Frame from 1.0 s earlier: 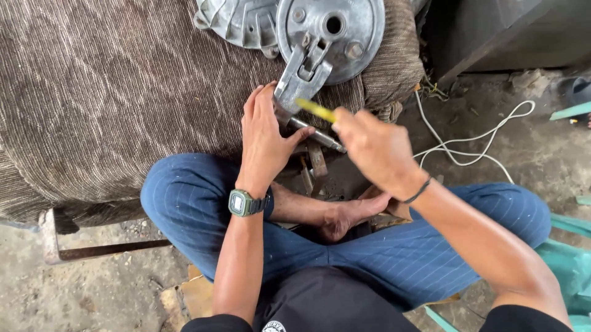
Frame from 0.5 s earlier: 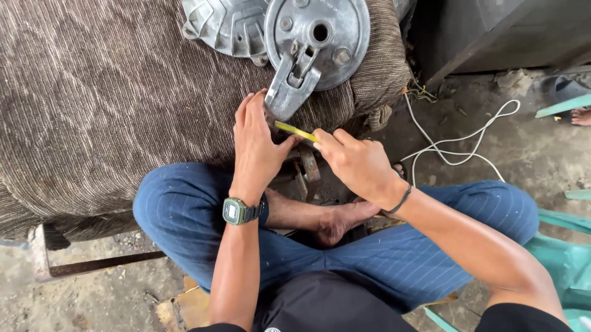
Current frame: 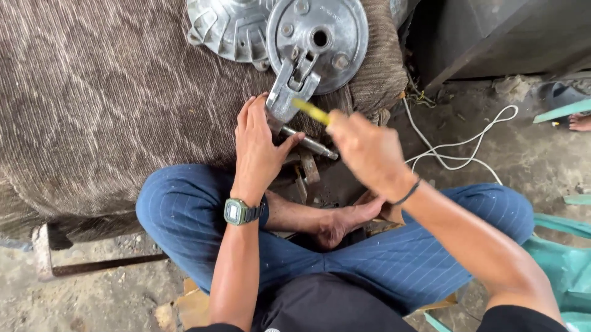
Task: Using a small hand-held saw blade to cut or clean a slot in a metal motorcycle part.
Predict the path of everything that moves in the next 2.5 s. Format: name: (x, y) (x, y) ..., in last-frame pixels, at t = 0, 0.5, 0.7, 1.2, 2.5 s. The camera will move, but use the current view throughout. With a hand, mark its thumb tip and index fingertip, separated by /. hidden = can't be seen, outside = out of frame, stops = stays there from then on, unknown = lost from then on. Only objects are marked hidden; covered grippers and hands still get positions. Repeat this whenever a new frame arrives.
yellow saw blade: (311, 111) (313, 105) (306, 111) (292, 122) (287, 125)
right hand: (333, 126)/(329, 116) (333, 124)/(332, 116) (329, 128)/(325, 123) (320, 131)/(318, 124) (318, 132)/(313, 125)

